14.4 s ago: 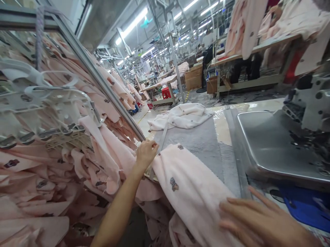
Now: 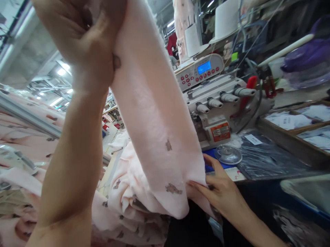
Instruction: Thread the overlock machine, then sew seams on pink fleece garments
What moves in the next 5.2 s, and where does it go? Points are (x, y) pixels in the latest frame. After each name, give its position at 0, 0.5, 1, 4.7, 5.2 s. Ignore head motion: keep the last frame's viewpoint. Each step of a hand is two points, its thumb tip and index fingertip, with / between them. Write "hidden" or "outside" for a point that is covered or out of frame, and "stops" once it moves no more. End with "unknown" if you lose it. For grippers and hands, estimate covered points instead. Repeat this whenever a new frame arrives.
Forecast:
pink fleece garment with bear print: (155, 144) (155, 164) (156, 179) hidden (164, 153)

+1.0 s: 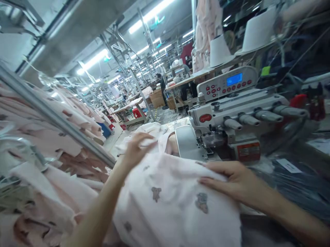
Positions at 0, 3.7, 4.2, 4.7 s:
pink fleece garment with bear print: (173, 199) hidden (179, 166) (171, 176)
left hand: (159, 143)/(157, 137) outside outside (241, 155)/(258, 155)

